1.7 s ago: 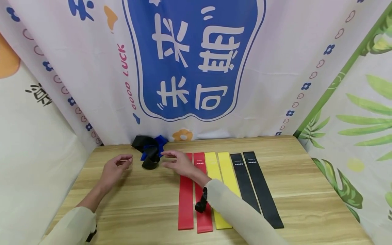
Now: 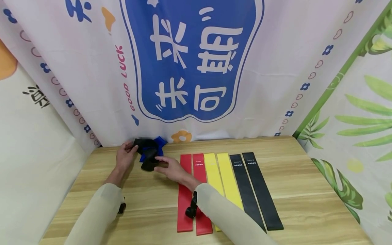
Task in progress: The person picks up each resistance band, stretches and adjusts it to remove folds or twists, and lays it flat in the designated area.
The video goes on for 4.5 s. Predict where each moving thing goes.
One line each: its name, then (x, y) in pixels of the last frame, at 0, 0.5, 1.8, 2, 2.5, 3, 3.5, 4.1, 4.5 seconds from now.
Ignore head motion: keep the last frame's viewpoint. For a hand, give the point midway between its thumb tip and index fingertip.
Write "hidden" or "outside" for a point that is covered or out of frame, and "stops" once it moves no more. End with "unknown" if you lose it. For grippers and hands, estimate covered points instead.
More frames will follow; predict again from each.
left hand: (129, 143) (130, 143) (128, 144) (127, 144) (125, 144) (123, 145) (122, 148) (123, 154) (122, 159)
right hand: (149, 163) (152, 162) (162, 159) (164, 159) (167, 158) (168, 154) (168, 154) (171, 153) (173, 150)

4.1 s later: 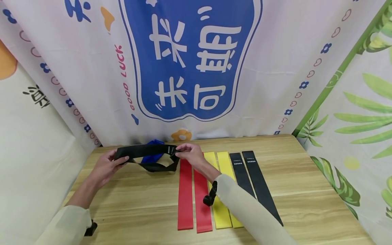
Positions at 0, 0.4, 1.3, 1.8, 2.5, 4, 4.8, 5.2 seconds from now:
black resistance band: (146, 151) (148, 152) (150, 158) (150, 159) (154, 163) (161, 176) (164, 179) (166, 181)
left hand: (123, 153) (122, 158) (114, 161) (113, 163) (117, 170) (129, 198) (142, 206) (147, 211)
right hand: (171, 152) (173, 149) (179, 146) (181, 146) (182, 149) (181, 147) (178, 145) (176, 146)

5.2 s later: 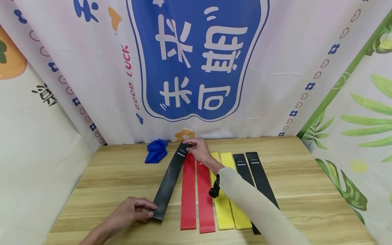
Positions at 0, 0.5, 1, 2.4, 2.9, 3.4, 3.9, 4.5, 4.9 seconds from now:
black resistance band: (170, 180) (171, 183) (172, 187) (171, 190) stops
left hand: (150, 210) (155, 215) (157, 218) (158, 216) (147, 191) (131, 159) (134, 149) (142, 147) (146, 147)
right hand: (179, 145) (175, 147) (173, 150) (172, 152) (166, 154) (159, 158) (155, 153) stops

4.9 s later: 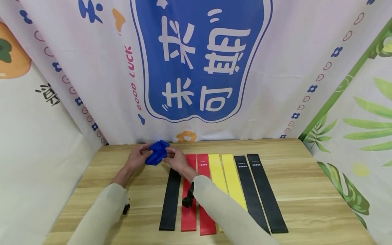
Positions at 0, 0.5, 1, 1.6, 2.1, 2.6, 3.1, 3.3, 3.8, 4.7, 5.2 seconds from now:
blue resistance band: (157, 152) (157, 156) (157, 157) (155, 158) (152, 160) (149, 161) (147, 164) (145, 165) (144, 167) stops
left hand: (147, 148) (149, 150) (149, 152) (144, 151) (135, 150) (129, 151) (127, 159) (124, 161) (121, 169) (119, 172) (119, 173)

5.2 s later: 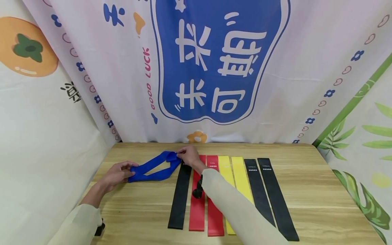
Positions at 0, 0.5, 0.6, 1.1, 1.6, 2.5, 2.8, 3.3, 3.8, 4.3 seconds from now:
left hand: (132, 169) (132, 170) (132, 170) (129, 172) (125, 174) (120, 171) (121, 173) (124, 179) (125, 182) (130, 192)
right hand: (171, 154) (169, 153) (169, 153) (173, 151) (176, 150) (179, 149) (181, 148) (181, 145) (181, 143) (179, 142)

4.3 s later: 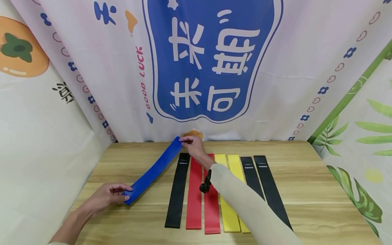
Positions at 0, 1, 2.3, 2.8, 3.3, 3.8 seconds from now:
blue resistance band: (154, 172) (158, 180) (161, 185) stops
left hand: (126, 193) (137, 208) (143, 214) (145, 214) (146, 213) (144, 211)
right hand: (175, 142) (171, 147) (169, 152) (169, 152) (169, 151) (171, 149)

